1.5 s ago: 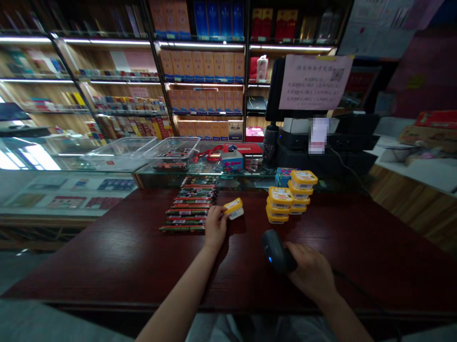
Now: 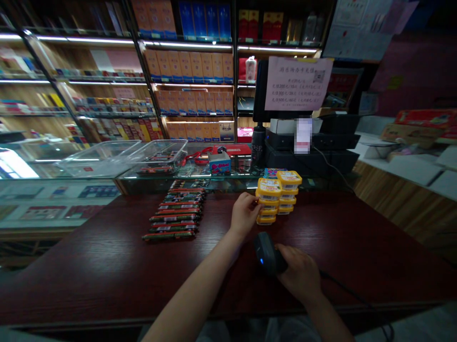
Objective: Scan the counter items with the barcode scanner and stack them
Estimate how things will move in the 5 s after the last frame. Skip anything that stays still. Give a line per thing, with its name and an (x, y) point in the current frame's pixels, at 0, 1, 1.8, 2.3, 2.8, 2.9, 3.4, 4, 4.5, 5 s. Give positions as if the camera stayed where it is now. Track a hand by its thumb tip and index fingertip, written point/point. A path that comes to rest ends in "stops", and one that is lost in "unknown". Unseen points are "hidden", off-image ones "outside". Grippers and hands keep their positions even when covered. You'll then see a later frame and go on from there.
dark gray barcode scanner: (268, 255) (270, 258) (268, 255) (257, 251) (254, 247) (254, 247) (270, 247) (269, 249) stops
dark wrapped sausage stick: (169, 236) (171, 242) (216, 226) (209, 225) (212, 225) (211, 226) (222, 216) (241, 195) stops
left hand: (262, 205)/(261, 201) (152, 246)/(153, 242) (212, 237)/(210, 235) (202, 229)/(204, 231) (204, 231)/(205, 231) (204, 231)/(205, 231) (212, 223)/(215, 220) (232, 199)/(235, 193) (206, 209)/(212, 203) (167, 232)/(177, 218)
right hand: (281, 261)/(274, 250) (282, 265)/(277, 254) (279, 263)/(272, 254) (256, 268)/(256, 256) (249, 264)/(251, 257) (250, 264)/(251, 256) (279, 256)/(274, 245) (280, 255)/(273, 245) (281, 257)/(274, 245) (280, 260)/(274, 248)

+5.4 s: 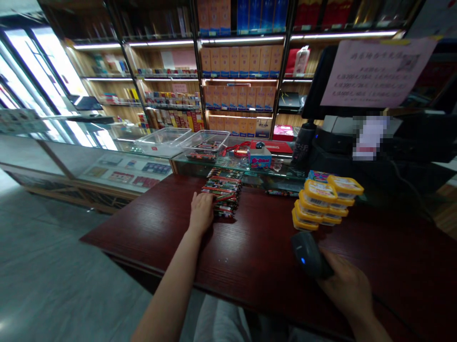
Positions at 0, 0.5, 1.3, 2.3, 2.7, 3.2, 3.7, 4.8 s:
dark gray barcode scanner: (308, 255) (308, 251) (305, 245) (306, 247) (306, 247) (307, 250) (306, 251) (298, 247)
dark wrapped sausage stick: (217, 214) (262, 207) (264, 210) (279, 191) (282, 193) stops
dark wrapped sausage stick: (219, 209) (219, 209) (219, 209) (219, 209) (219, 209) (219, 209) (219, 211) (259, 204)
left hand: (215, 204)/(218, 199) (261, 220)/(261, 207) (260, 219)/(262, 210) (264, 193)/(264, 189) (267, 197)/(268, 192) (212, 201)/(219, 194) (213, 199)/(220, 195) (256, 217)/(259, 202)
right hand: (321, 266)/(316, 253) (313, 264)/(310, 249) (306, 260)/(305, 248) (319, 259)/(315, 244) (319, 258)/(315, 245) (318, 260)/(315, 247) (317, 260)/(316, 248) (294, 266)/(292, 247)

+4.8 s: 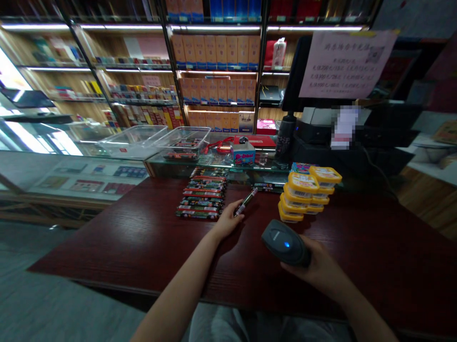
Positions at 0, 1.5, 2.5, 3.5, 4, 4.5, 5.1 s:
dark gray barcode scanner: (286, 243) (292, 240) (292, 245) (288, 232) (285, 235) (291, 244) (290, 246)
dark wrapped sausage stick: (244, 203) (265, 192) stops
dark wrapped sausage stick: (199, 209) (199, 209) (199, 212) (239, 194) (239, 196) (251, 204) (260, 195)
left hand: (243, 217)/(245, 201) (251, 191)/(251, 191) (200, 199)/(205, 192) (237, 202)/(236, 193) (236, 202)/(235, 195) (246, 209)/(247, 204) (250, 197)/(246, 189)
right hand: (283, 264)/(280, 244) (303, 249)/(299, 237) (303, 256)/(299, 242) (282, 247)/(282, 235) (281, 252)/(278, 241) (304, 251)/(295, 239) (304, 253)/(296, 240)

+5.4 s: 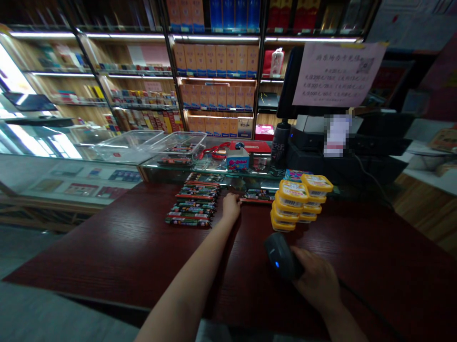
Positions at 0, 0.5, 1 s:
left hand: (241, 203)/(241, 197) (236, 201)/(238, 193) (189, 205)/(196, 194)

